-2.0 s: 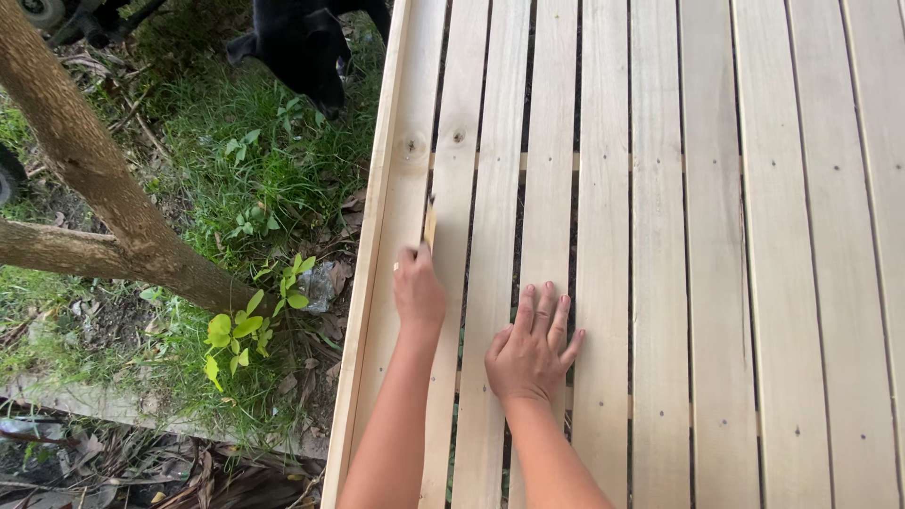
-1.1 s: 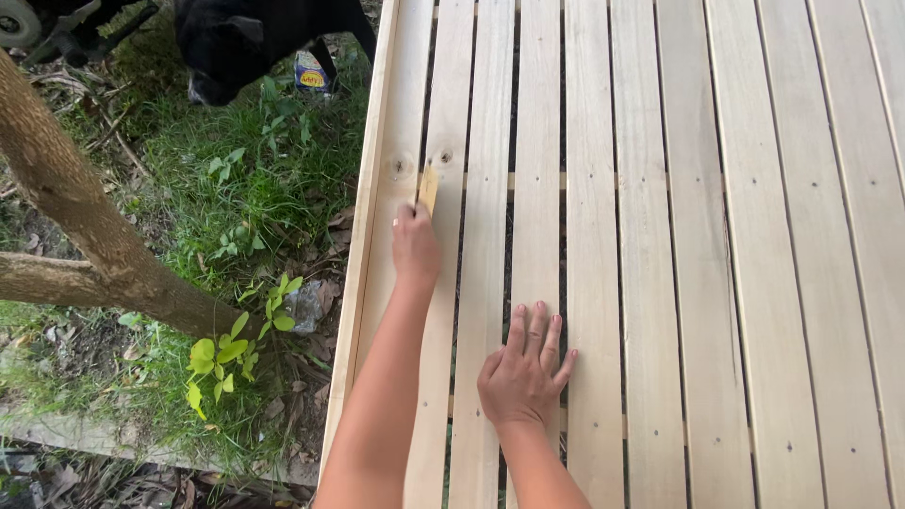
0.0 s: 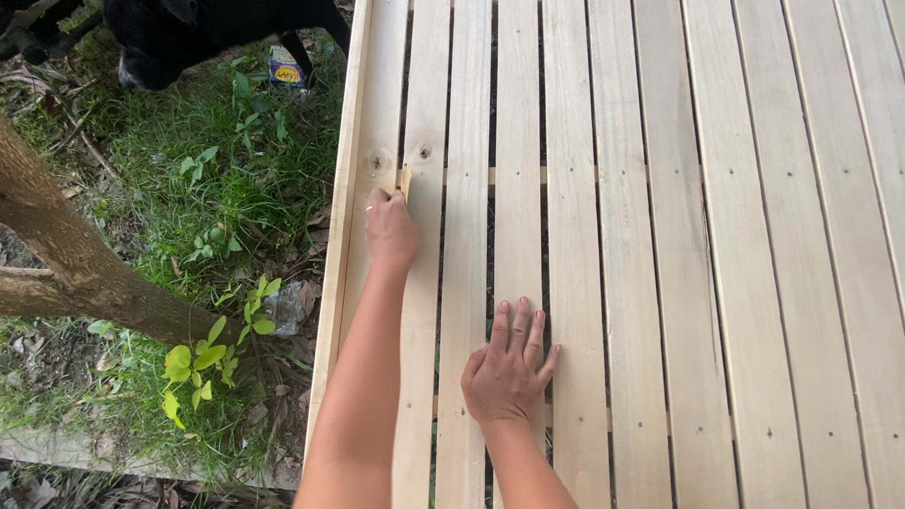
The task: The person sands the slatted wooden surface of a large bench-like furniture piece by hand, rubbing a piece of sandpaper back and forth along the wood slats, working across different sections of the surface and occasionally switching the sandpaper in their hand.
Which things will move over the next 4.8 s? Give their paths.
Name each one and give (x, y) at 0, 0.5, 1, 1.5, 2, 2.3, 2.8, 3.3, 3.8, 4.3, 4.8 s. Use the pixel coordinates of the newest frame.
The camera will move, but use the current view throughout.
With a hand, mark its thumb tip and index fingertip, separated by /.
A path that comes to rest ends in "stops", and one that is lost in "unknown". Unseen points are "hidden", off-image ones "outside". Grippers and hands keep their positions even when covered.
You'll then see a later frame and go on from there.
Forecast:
tan piece of sandpaper: (404, 185) (411, 204) (407, 254) (410, 255) (412, 248) (412, 270) (412, 297) (387, 299) (422, 304) (405, 337) (413, 298)
left hand: (399, 220)/(402, 206) (398, 228)/(403, 205) (392, 286)/(396, 257) (394, 282)/(398, 251) (397, 280)/(399, 249) (395, 301)/(397, 268) (393, 334)/(396, 296) (387, 315)/(384, 306) (395, 341)/(396, 309) (400, 364)/(393, 334) (401, 336)/(397, 309)

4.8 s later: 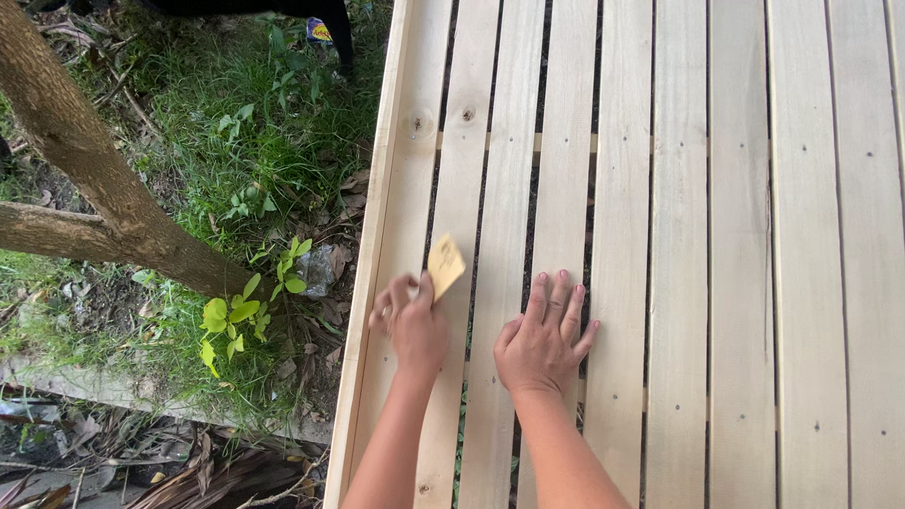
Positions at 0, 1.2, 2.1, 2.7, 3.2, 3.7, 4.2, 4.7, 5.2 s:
tan piece of sandpaper: (444, 267) (464, 299) (491, 240) (500, 245) (499, 201) (501, 200) (500, 183) (497, 158) (491, 194)
left hand: (430, 304)/(427, 277) (463, 356)/(446, 309) (475, 352)/(442, 303) stops
right hand: (521, 324)/(545, 276) (549, 309)/(569, 267) (463, 276)/(465, 237) (469, 276)/(471, 239) (469, 229)/(470, 194) (470, 226)/(471, 190) (475, 202)/(474, 169) (472, 188)/(472, 158) (472, 217)/(468, 187)

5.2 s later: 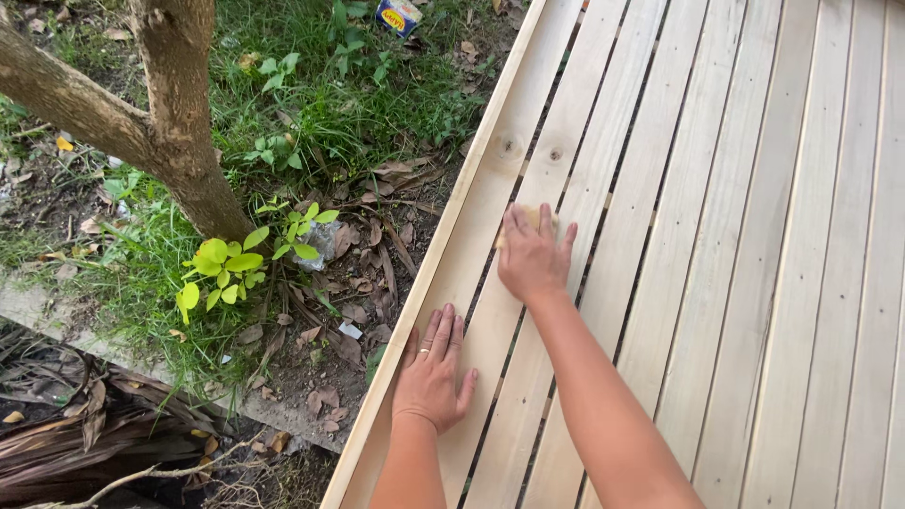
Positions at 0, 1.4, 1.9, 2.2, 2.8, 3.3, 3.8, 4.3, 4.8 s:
right hand: (507, 243)/(508, 214) (498, 243)/(509, 207) (508, 243)/(517, 208) (513, 239)/(510, 218) (507, 255)/(519, 211) (523, 243)/(509, 230) (509, 259)/(501, 250) stops

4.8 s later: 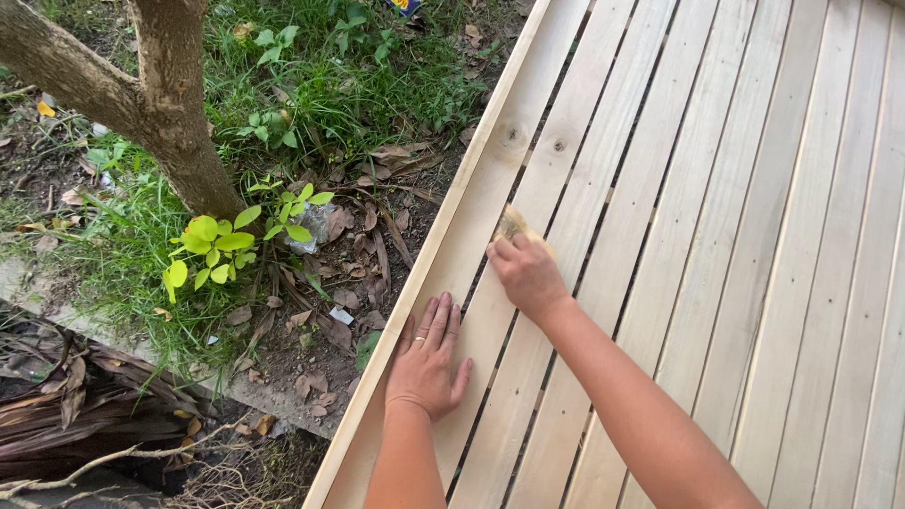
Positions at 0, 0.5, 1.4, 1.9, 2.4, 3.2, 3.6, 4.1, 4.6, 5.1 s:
tan piece of sandpaper: (519, 232) (521, 223) (509, 251) (498, 277) (512, 254) (494, 285) (491, 294) (506, 261) (488, 303) (505, 266)
right hand: (506, 256)/(494, 241) (504, 258)/(492, 243) (493, 285)/(481, 275) (494, 304)/(476, 283) (498, 304)/(483, 283) (484, 320)/(474, 291) (476, 327)/(468, 299) (491, 297)/(485, 270) (472, 340)/(465, 313) (499, 306)/(483, 280)

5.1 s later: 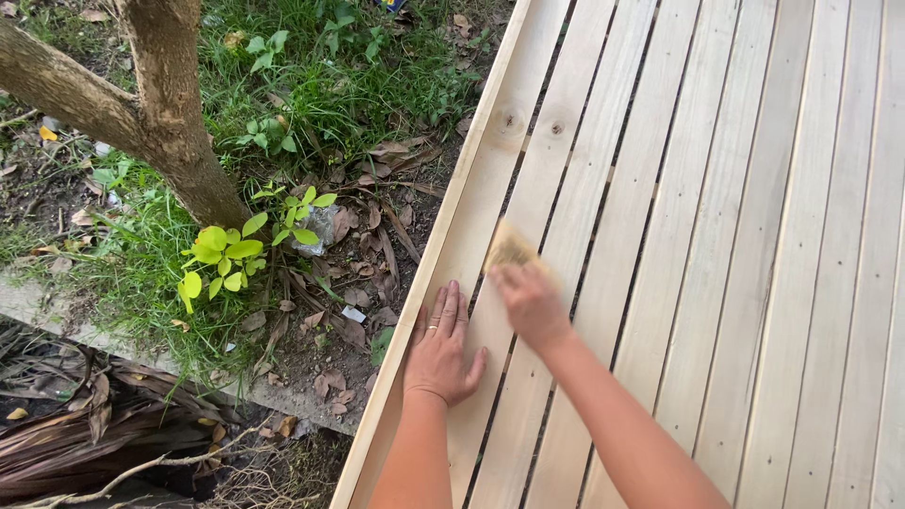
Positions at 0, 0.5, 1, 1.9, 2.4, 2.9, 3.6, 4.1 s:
tan piece of sandpaper: (512, 253) (529, 202) (517, 234) (530, 192) (510, 274) (500, 318) (497, 324) (502, 326)
left hand: (482, 350)/(458, 292) (481, 350)/(458, 290) (481, 351)/(459, 292) (479, 353)/(458, 294) (473, 347)/(455, 293) (467, 332)/(454, 284) (381, 348)/(359, 324) (355, 316)/(311, 263)
right hand: (508, 293)/(491, 268) (520, 242)/(509, 218) (499, 261)/(495, 241) (514, 225)/(510, 203) (495, 320)/(488, 281) (478, 372)/(484, 327) (483, 353)/(485, 307) (570, 353)/(572, 309)

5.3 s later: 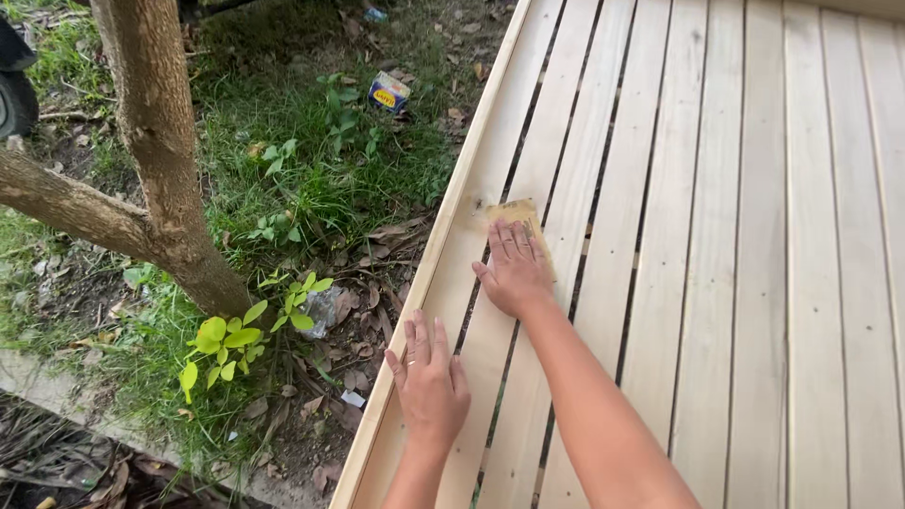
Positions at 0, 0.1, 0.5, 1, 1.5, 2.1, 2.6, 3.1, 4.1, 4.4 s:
tan piece of sandpaper: (519, 235) (513, 254) (478, 388) (502, 294) (510, 287) (510, 288) (503, 320) (516, 273) (511, 294) (511, 286)
left hand: (454, 362)/(435, 322) (453, 360)/(432, 320) (427, 378)/(397, 338) (441, 356)/(409, 319) (427, 369)/(391, 333) (450, 358)/(415, 322) (443, 358)/(402, 323) (446, 356)/(394, 319) (447, 350)/(404, 315) (453, 351)/(412, 316)
right hand: (476, 265)/(495, 224) (467, 288)/(490, 245) (450, 437)/(459, 383) (467, 324)/(489, 281) (470, 310)/(491, 269) (473, 325)/(491, 287) (466, 345)/(486, 307) (484, 305)/(500, 269) (486, 331)/(493, 294) (481, 326)/(489, 292)

